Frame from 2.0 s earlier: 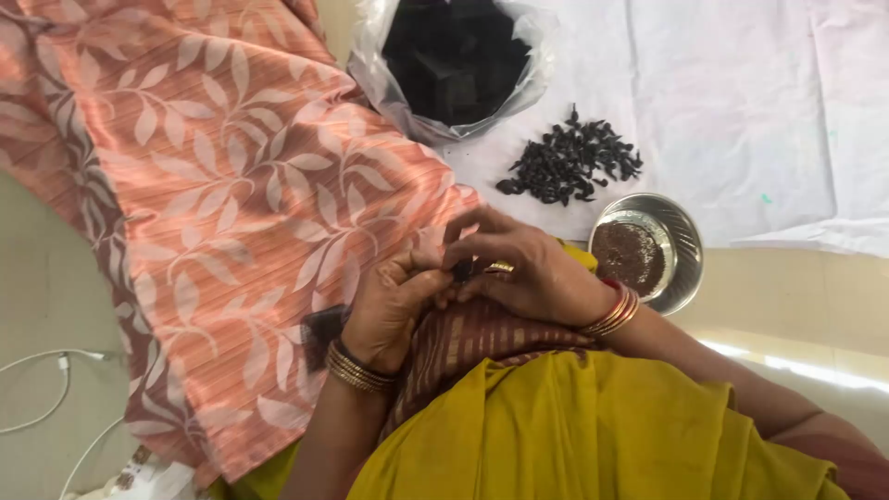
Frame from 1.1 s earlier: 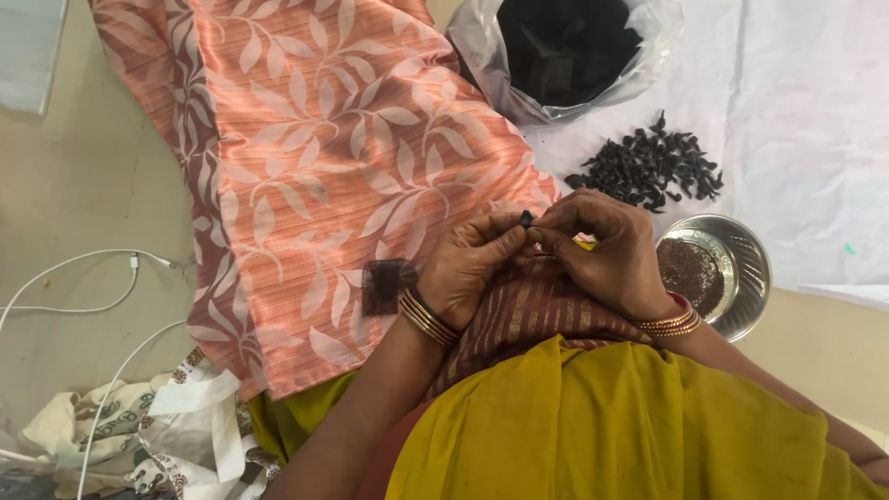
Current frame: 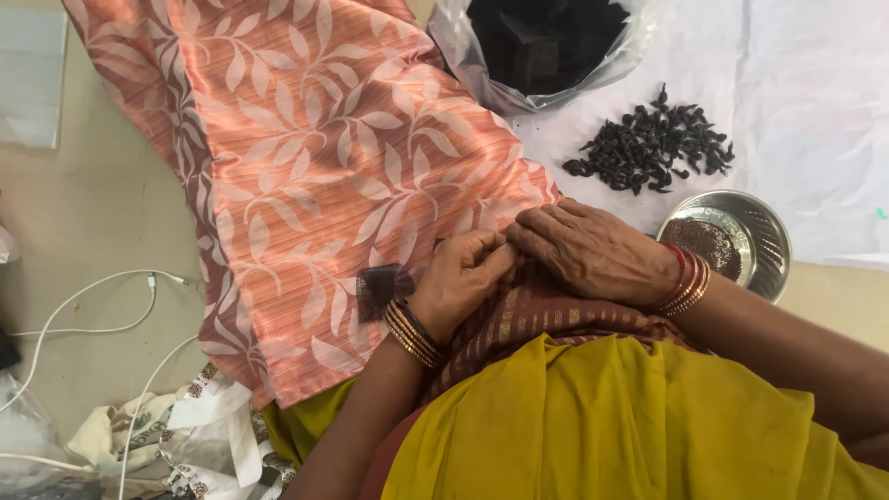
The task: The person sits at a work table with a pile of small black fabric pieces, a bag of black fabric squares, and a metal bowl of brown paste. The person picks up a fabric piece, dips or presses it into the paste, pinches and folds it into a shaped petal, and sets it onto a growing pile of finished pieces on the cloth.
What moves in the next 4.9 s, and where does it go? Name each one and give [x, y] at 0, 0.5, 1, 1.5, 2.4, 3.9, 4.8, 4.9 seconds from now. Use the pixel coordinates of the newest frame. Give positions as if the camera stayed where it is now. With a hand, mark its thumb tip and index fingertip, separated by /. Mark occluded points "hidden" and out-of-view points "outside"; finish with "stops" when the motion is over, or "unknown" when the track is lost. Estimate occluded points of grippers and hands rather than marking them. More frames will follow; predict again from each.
small twisted black fabric bud: hidden hidden [522, 242] hidden hidden [529, 232] [541, 239] [540, 240]
left hand: [514, 250]/[508, 272] [523, 253]/[516, 242] [507, 234]/[505, 266] [530, 267]/[531, 267] [511, 259]/[519, 283] [517, 220]/[521, 217] [527, 246]/[530, 232] [528, 247]/[532, 226]
right hand: [544, 267]/[510, 225] [534, 249]/[528, 239] [543, 253]/[531, 216] [538, 295]/[522, 268] [531, 291]/[496, 280] [555, 201]/[556, 182] [559, 230]/[572, 172] [556, 235]/[574, 155]

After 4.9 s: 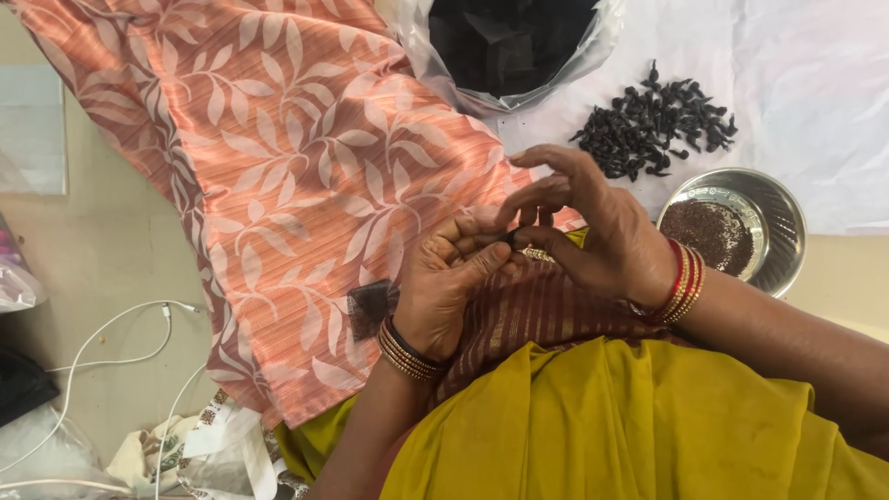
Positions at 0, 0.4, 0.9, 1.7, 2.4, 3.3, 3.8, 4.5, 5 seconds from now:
left hand: [499, 246]/[502, 224] [496, 247]/[495, 232] [492, 244]/[495, 234] [490, 240]/[491, 238] [488, 244]/[489, 241] [463, 260]/[469, 241] [444, 257]/[452, 269] [462, 257]/[465, 238] [471, 246]/[452, 207]
right hand: [524, 232]/[526, 152] [516, 227]/[532, 158] [523, 243]/[502, 186] [531, 252]/[499, 223] [508, 258]/[511, 252] [482, 246]/[494, 269] [466, 266]/[433, 233] [481, 236]/[492, 202] [649, 140]/[678, 122]

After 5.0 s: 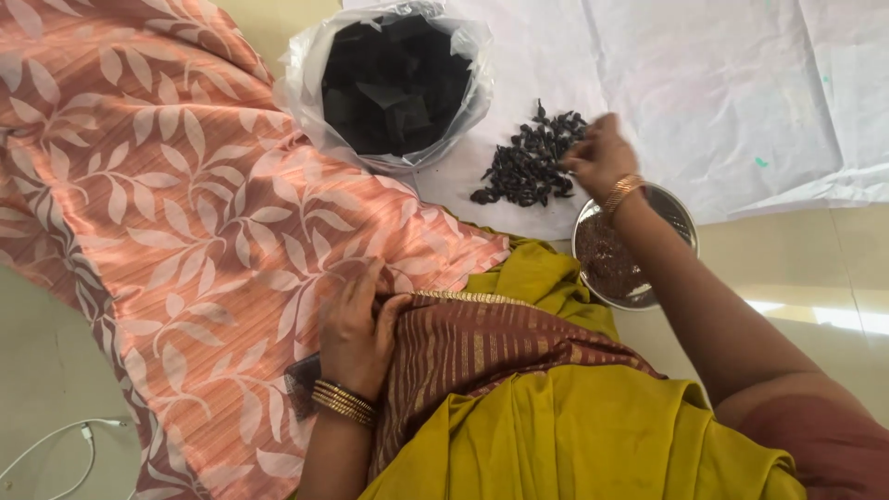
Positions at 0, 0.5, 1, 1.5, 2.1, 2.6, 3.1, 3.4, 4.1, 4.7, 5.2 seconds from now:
sheer black fabric square: hidden hidden hidden hidden hidden [467, 211] [433, 254] [436, 251] [432, 269] [438, 276] [422, 288]
sheer black fabric square: hidden hidden hidden hidden hidden hidden [483, 275] [473, 278] [454, 237] stops
sheer black fabric scrap: hidden hidden [430, 85] [401, 246] [336, 301] [316, 302] stops
left hand: [406, 297]/[381, 261] [408, 306]/[387, 271] [393, 289]/[393, 274] [396, 244]/[428, 231] [370, 316]/[337, 283] [458, 263]/[429, 229] [428, 256]/[417, 260] [431, 252]/[437, 245] [424, 271]/[429, 260] [434, 284]/[445, 260] [438, 292]/[450, 260]
right hand: [562, 159]/[583, 140] [449, 109]/[443, 97] [441, 54]/[434, 65] [459, 240]/[428, 237] [513, 219]/[498, 209] [485, 207]/[484, 199] [460, 257]/[449, 247] [454, 254]/[445, 255] [601, 255]/[603, 215] [564, 209]/[593, 169] [455, 281]/[394, 244]

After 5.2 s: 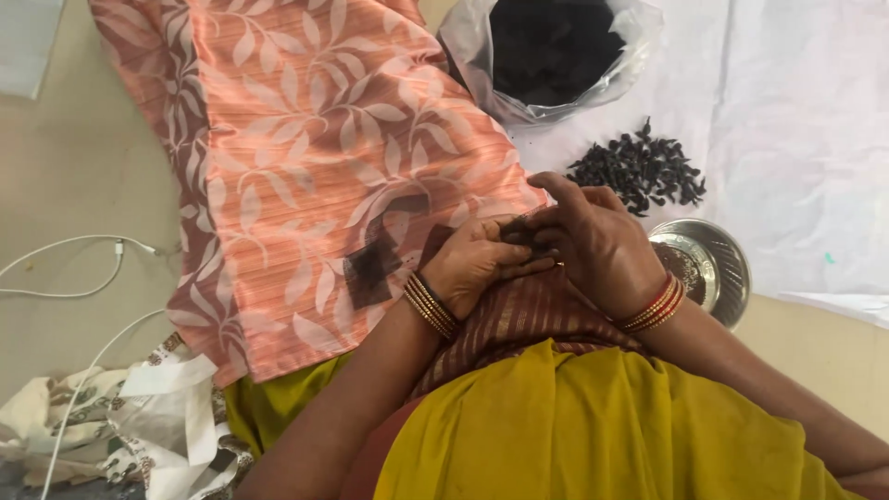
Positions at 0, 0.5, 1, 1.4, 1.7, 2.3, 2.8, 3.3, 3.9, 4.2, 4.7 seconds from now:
left hand: [530, 248]/[550, 225] [523, 239]/[543, 227] [526, 250]/[541, 234] [517, 240]/[510, 233] [514, 242]/[515, 240] [507, 245]/[531, 231] [513, 231]/[510, 217] [527, 244]/[532, 232] [507, 265]/[481, 218] [503, 260]/[473, 218] [498, 261]/[495, 254]
right hand: [562, 240]/[534, 180] [542, 225]/[524, 185] [562, 248]/[549, 236] [555, 241]/[553, 229] [543, 247]/[541, 230] [539, 245]/[536, 210] [536, 237]/[542, 226] [543, 238]/[545, 224] [527, 285]/[493, 252] [519, 273]/[509, 254] [520, 266]/[504, 245]

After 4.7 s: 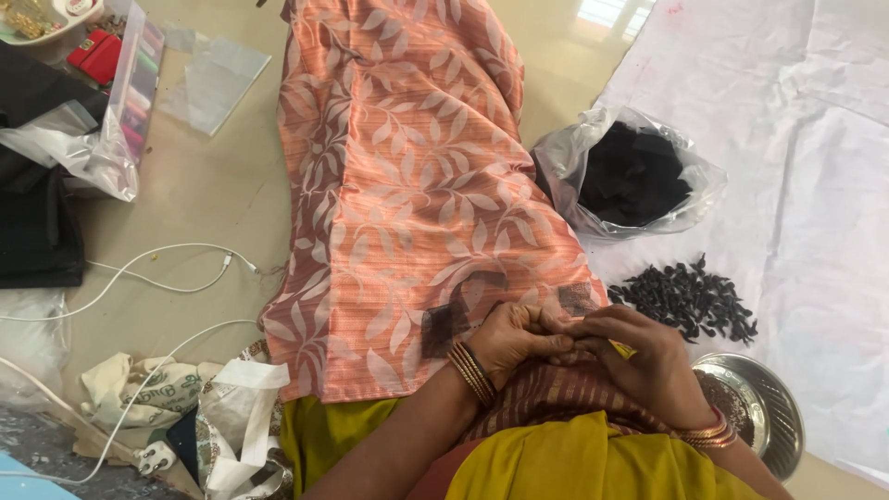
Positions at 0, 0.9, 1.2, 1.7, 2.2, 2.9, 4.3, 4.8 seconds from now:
left hand: [565, 340]/[563, 334] [555, 332]/[549, 327] [567, 340]/[564, 335] [559, 339]/[551, 329] [566, 328]/[564, 331] [562, 336]/[536, 324] [571, 321]/[564, 331] [566, 335]/[565, 326]
right hand: [587, 347]/[577, 325] [575, 379]/[560, 320] [582, 334]/[596, 296] [587, 351]/[582, 310] [594, 353]/[584, 311] [578, 352]/[576, 341] [577, 342]/[586, 328] [590, 320]/[589, 338]

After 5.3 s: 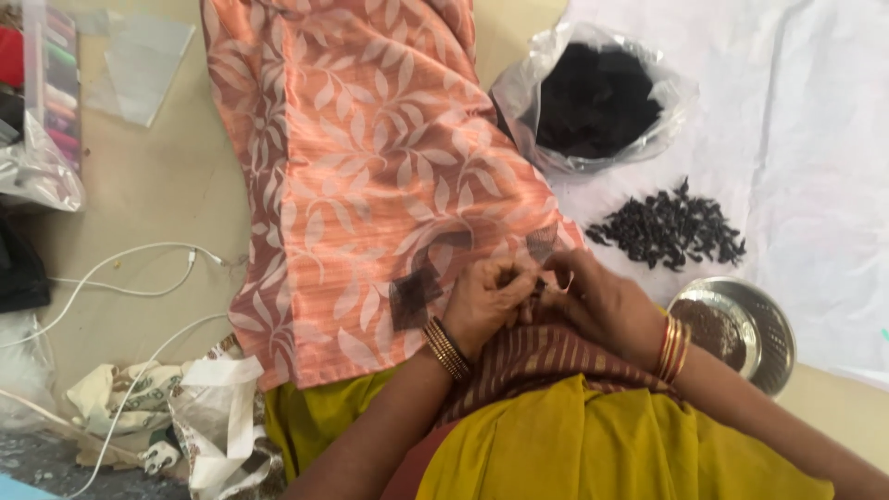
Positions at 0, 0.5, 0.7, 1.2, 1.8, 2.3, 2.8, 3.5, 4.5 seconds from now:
left hand: [534, 273]/[539, 288] [536, 299]/[538, 303] [546, 310]/[558, 284] [529, 285]/[525, 296] [531, 289]/[531, 300] [538, 295]/[539, 311] [546, 298]/[555, 288] [546, 294]/[549, 311] [536, 278]/[539, 286]
right hand: [553, 301]/[555, 261] [552, 311]/[558, 297] [561, 302]/[573, 321] [551, 290]/[547, 286] [569, 317]/[548, 279] [561, 314]/[553, 298] [552, 284]/[563, 317] [550, 285]/[555, 252] [548, 276]/[560, 241]

